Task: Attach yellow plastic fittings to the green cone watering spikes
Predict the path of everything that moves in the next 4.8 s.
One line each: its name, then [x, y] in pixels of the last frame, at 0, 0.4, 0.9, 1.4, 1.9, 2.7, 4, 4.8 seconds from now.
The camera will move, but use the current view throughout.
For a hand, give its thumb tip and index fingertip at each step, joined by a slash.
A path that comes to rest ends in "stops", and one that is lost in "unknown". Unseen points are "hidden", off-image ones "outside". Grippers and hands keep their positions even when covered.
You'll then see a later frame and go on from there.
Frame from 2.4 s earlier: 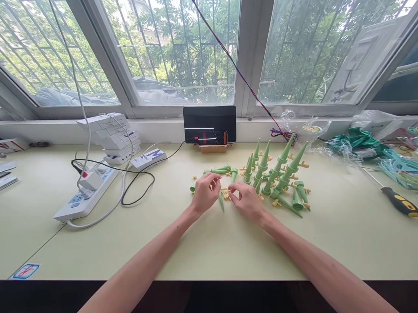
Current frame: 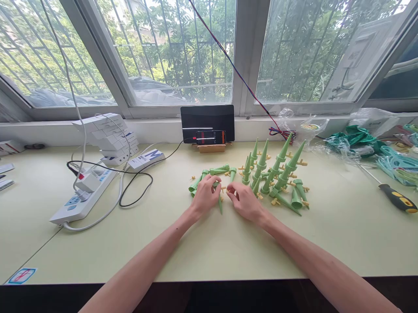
left hand: [221, 184]/[222, 184] [221, 185]/[224, 185] [223, 187]/[226, 186] [223, 190]/[226, 189] stops
right hand: [230, 192]/[227, 194] [230, 192]/[223, 193] [229, 190]/[228, 192] [233, 183]/[231, 183] [236, 182]/[235, 184] [235, 186]/[236, 191] [232, 187]/[231, 192] [232, 186]/[230, 192]

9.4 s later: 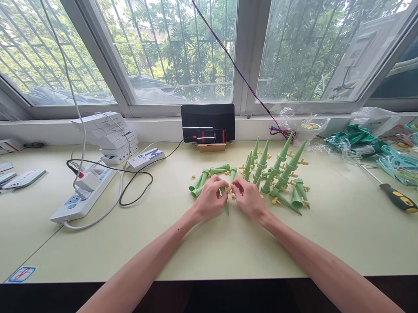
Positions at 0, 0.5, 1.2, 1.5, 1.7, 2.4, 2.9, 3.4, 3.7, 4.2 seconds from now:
left hand: [226, 192]/[230, 191] [226, 192]/[231, 189] [227, 192]/[232, 187] [228, 190]/[231, 184] [229, 189]/[229, 181] [231, 187]/[225, 179] stops

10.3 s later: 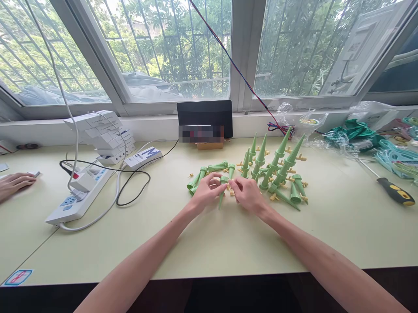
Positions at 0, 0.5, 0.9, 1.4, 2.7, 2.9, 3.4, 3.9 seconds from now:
right hand: [229, 180]/[236, 194] [228, 184]/[229, 187] [230, 183]/[232, 191] [230, 179]/[236, 195] [230, 181]/[238, 193] [231, 181]/[239, 193] [231, 180]/[237, 195] [230, 177]/[236, 194]

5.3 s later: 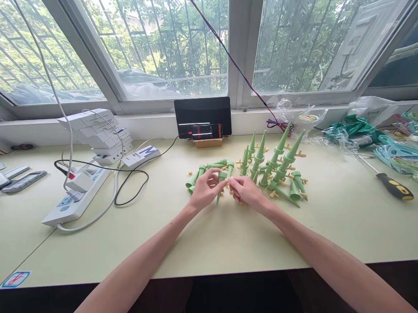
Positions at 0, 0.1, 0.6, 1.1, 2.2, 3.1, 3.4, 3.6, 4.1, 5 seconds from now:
green cone watering spike: [220, 187] [220, 187] [220, 186] [220, 187] [220, 187] [219, 185] [218, 184] [219, 182] [222, 176] [229, 202]
small yellow plastic fitting: [227, 180] [227, 180] [228, 179] [227, 181] [228, 180] [226, 178] [223, 173] [223, 171] hidden hidden
left hand: [228, 181]/[223, 174] [229, 181]/[224, 174] [229, 181]/[224, 175] [230, 183]/[225, 175] [231, 183]/[226, 175] [225, 176]/[221, 172] [221, 171]/[217, 173] [220, 170]/[216, 174] [221, 172]/[218, 180] [219, 171]/[219, 184]
right hand: [227, 178]/[234, 191] [227, 178]/[234, 191] [227, 178]/[232, 192] [227, 179]/[233, 193] [226, 178]/[235, 191] [229, 174]/[231, 183] [230, 175]/[230, 180] [226, 180]/[227, 183] [231, 177]/[230, 178] [228, 196]/[230, 205]

